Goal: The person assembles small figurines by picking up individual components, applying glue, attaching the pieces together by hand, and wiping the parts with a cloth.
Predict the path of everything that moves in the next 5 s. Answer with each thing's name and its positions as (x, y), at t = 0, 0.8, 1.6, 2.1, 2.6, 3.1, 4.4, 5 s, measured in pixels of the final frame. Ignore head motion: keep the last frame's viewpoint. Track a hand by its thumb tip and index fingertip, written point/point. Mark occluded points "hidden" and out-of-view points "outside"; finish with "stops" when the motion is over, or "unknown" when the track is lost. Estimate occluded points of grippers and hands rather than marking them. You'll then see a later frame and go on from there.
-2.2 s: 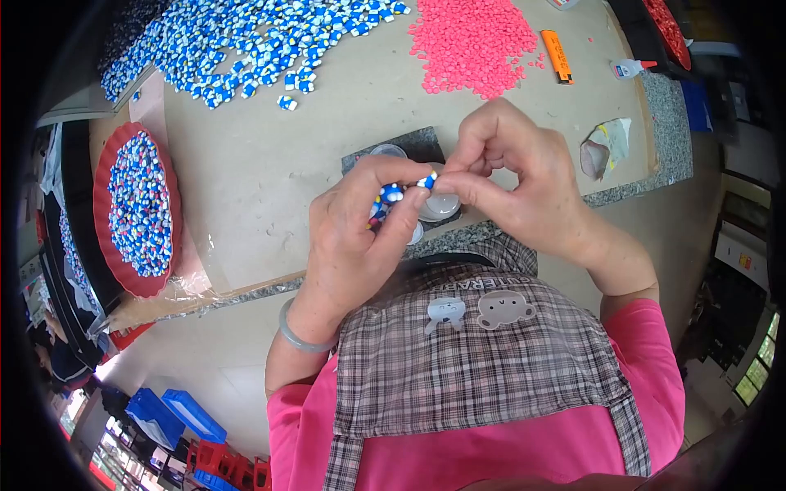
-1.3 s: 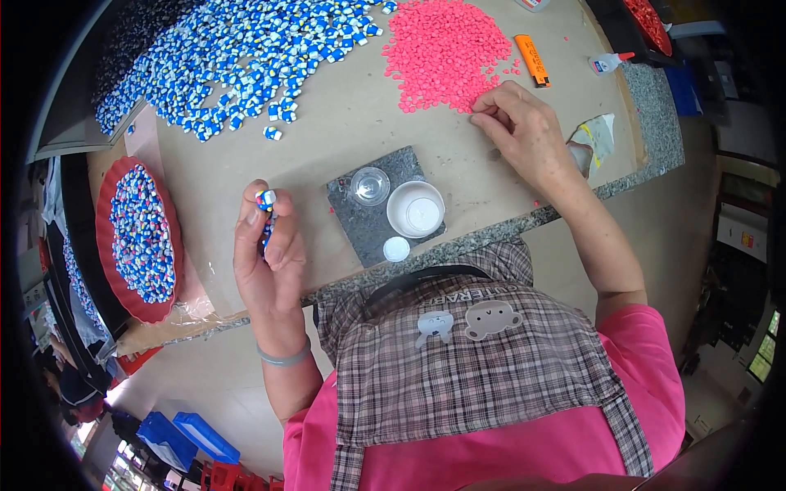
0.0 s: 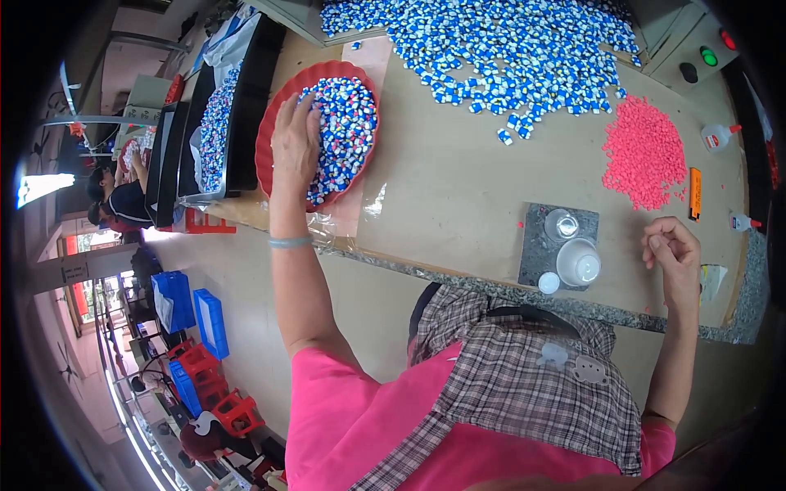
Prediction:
blue and white figurine: (505, 136) (504, 138) (510, 162) (529, 200) (579, 252) (587, 263) (469, 145) hidden
left hand: (314, 111)/(311, 95) (495, 143)/(507, 133) (506, 167)/(516, 149) (520, 205)/(530, 186) (569, 257)/(581, 238) (579, 269)/(588, 255) (493, 148)/(498, 130) (517, 138)/(520, 117)
right hand: (652, 236)/(648, 230) (635, 246)/(633, 240) (603, 268)/(612, 253) (596, 272)/(612, 263) (606, 275)/(625, 255) (597, 272)/(618, 254) (640, 217)/(645, 212) (640, 228)/(641, 221)

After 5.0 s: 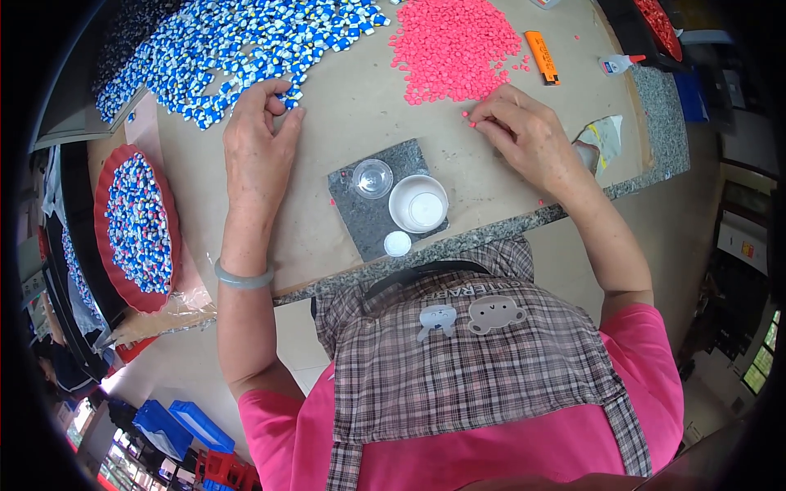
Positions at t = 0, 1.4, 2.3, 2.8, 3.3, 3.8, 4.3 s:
blue and white figurine: hidden (244, 149) (325, 461) (318, 477) (305, 370) (305, 283) (310, 225)
blue and white figurine: (282, 98) (264, 124) outside outside (322, 347) (318, 224) (335, 201)
tiny pink piece: hidden hidden hidden hidden hidden (490, 140) (479, 158)
left hand: (296, 113)/(288, 90) (264, 137)/(266, 115) outside outside (322, 382)/(352, 346) (302, 226)/(322, 189) (334, 220)/(340, 171)
right hand: (487, 126)/(483, 117) (492, 133)/(492, 126) (502, 128)/(498, 120) (502, 130)/(500, 125) (496, 138)/(496, 132) (504, 140)/(499, 131) (505, 147)/(507, 140)

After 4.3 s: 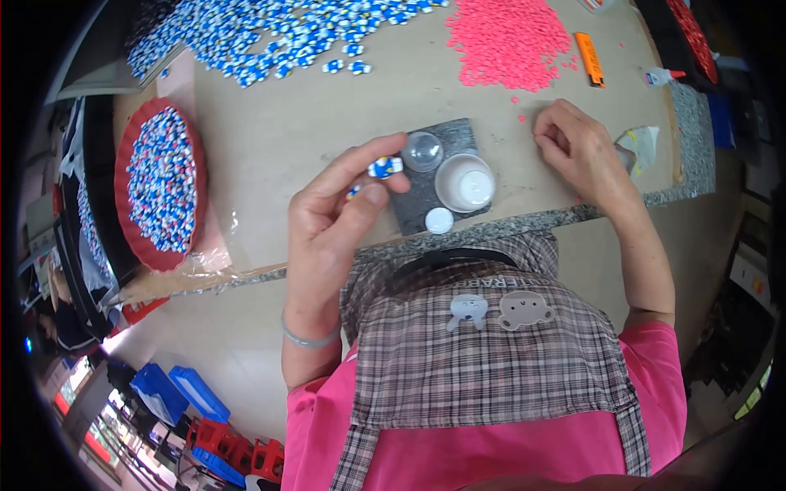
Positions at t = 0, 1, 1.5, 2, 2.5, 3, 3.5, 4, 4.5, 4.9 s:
blue and white figurine: (354, 190) (352, 192) (351, 192) (377, 202) (359, 192) (343, 182) (328, 174) hidden hidden hidden
blue and white figurine: (386, 167) (389, 167) (393, 171) (427, 183) (454, 189) (456, 186) (329, 145) hidden hidden hidden
tiny pink piece: (525, 147) (497, 188) (490, 192) (488, 194) (467, 192) (391, 167) (327, 150) hidden hidden hidden
left hand: (381, 188)/(391, 139) (384, 175)/(402, 148) (387, 180)/(397, 156) (421, 192)/(433, 165) (451, 198)/(460, 167) (455, 195)/(466, 166) (310, 144)/(334, 124) (298, 94)/(314, 79) (335, 89)/(337, 65) (355, 74)/(353, 66)
right hand: (548, 140)/(551, 134) (500, 188)/(516, 160) (494, 186)/(510, 160) (494, 192)/(513, 154) (474, 188)/(495, 153) (471, 175)/(494, 147) (537, 108)/(538, 102) (528, 125)/(529, 118) (530, 125)/(534, 119) (536, 124)/(531, 111)

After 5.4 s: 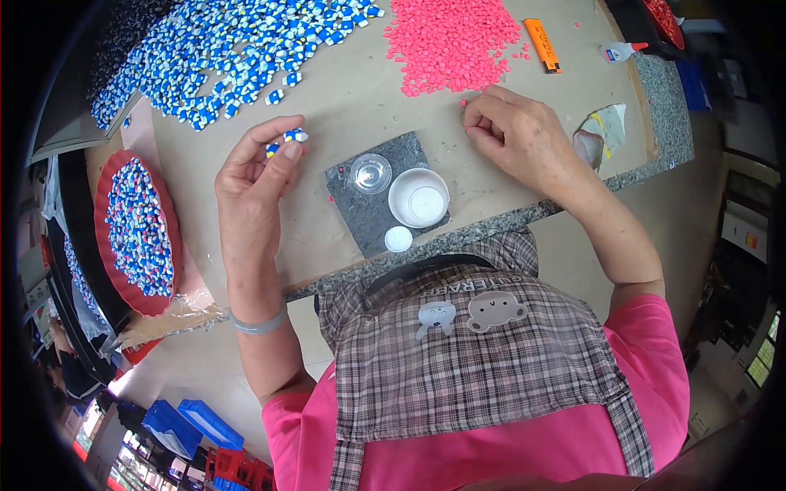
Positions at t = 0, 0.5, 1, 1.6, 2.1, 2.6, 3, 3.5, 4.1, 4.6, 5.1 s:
blue and white figurine: (273, 150) (296, 171) (301, 175) (285, 191) (322, 203) (367, 212) (327, 208) (279, 204) hidden hidden hidden
blue and white figurine: (295, 136) (322, 166) (328, 168) (312, 181) (354, 192) (401, 197) (403, 200) (276, 175) hidden hidden hidden
tiny pink piece: (465, 140) (461, 158) (455, 179) (448, 204) (447, 199) (415, 200) hidden hidden hidden hidden hidden
left hand: (294, 143)/(296, 122) (314, 164)/(318, 136) (325, 173)/(333, 149) (309, 189)/(314, 161) (358, 203)/(361, 177) (400, 207)/(402, 182) (406, 205)/(409, 180) (255, 183)/(272, 160) (231, 132)/(248, 112) (268, 111)/(265, 92) (267, 103)/(268, 95)
right hand: (480, 126)/(486, 124) (488, 138)/(491, 130) (458, 175)/(465, 147) (452, 197)/(464, 169) (454, 196)/(468, 160) (423, 192)/(448, 153) (425, 189)/(440, 159) (490, 104)/(495, 97) (475, 116)/(473, 110) (473, 125)/(475, 121) (466, 153)/(472, 152)

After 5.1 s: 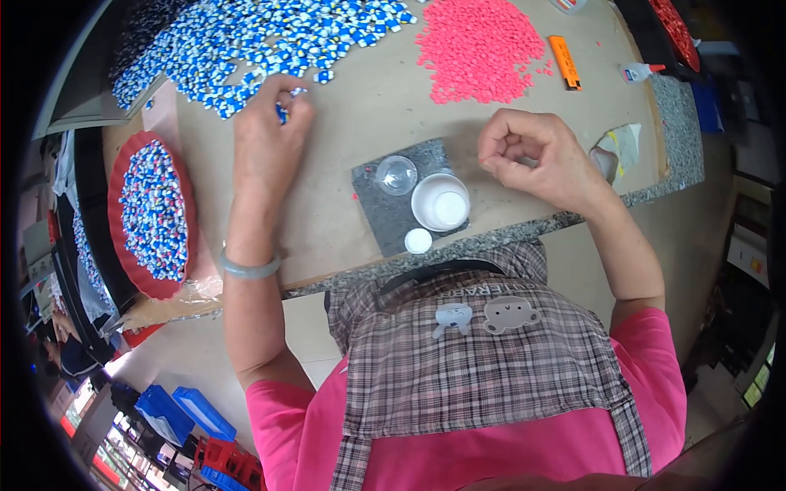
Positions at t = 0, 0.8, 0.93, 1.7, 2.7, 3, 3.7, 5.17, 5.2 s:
blue and white figurine: (297, 92) (354, 161) (362, 168) (437, 199) (374, 174) (302, 156) hidden hidden hidden
blue and white figurine: (323, 76) (323, 76) (323, 76) (323, 76) (323, 76) (323, 76) (327, 75) (354, 172) (355, 171)
tiny pink piece: hidden (470, 209) (469, 211) (463, 206) (374, 177) hidden hidden hidden hidden
tiny pink piece: hidden hidden hidden hidden hidden hidden (493, 118) (479, 192) (478, 193)
left hand: (299, 97)/(300, 90) (345, 167)/(354, 142) (356, 175)/(365, 152) (435, 212)/(438, 187) (369, 184)/(376, 167) (281, 151)/(303, 132) (321, 84)/(318, 72) (339, 170)/(352, 158) (340, 171)/(353, 158)
right hand: (490, 163)/(496, 162) (479, 207)/(491, 178) (478, 207)/(493, 179) (473, 206)/(488, 170) (508, 145)/(516, 134) (517, 113)/(524, 106) (511, 121)/(509, 113) (492, 184)/(488, 174) (490, 187)/(487, 177)

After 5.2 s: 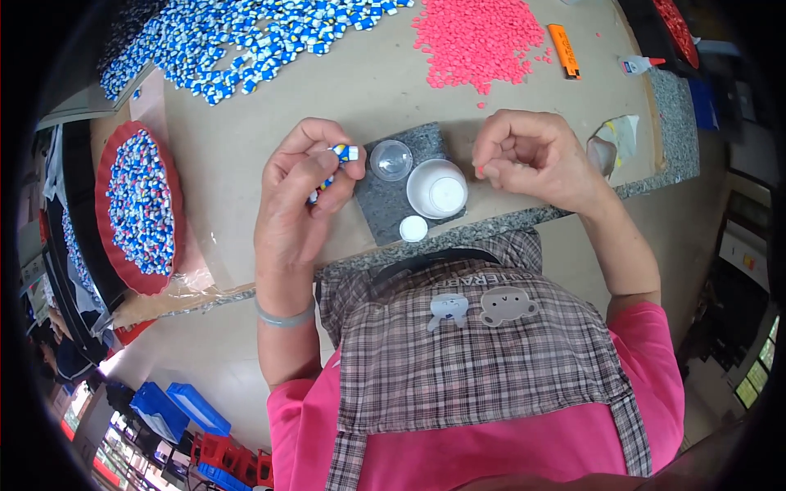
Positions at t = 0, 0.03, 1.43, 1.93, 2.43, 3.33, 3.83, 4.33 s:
blue and white figurine: (345, 153) (345, 153) (356, 161) (360, 168) (422, 184) (428, 178) (429, 181) (299, 142)
tiny pink piece: (475, 177) (474, 177) (470, 193) (465, 194) (452, 189) (441, 181) hidden hidden
left hand: (329, 153)/(343, 140) (330, 154)/(344, 140) (345, 163)/(355, 142) (355, 174)/(361, 148) (418, 198)/(419, 172) (430, 191)/(422, 174) (428, 195)/(422, 176) (268, 146)/(292, 130)
right hand: (488, 168)/(485, 159) (486, 172)/(484, 161) (482, 192)/(486, 165) (475, 190)/(482, 164) (461, 188)/(477, 145) (454, 185)/(465, 148) (456, 175)/(480, 143) (499, 110)/(498, 101)

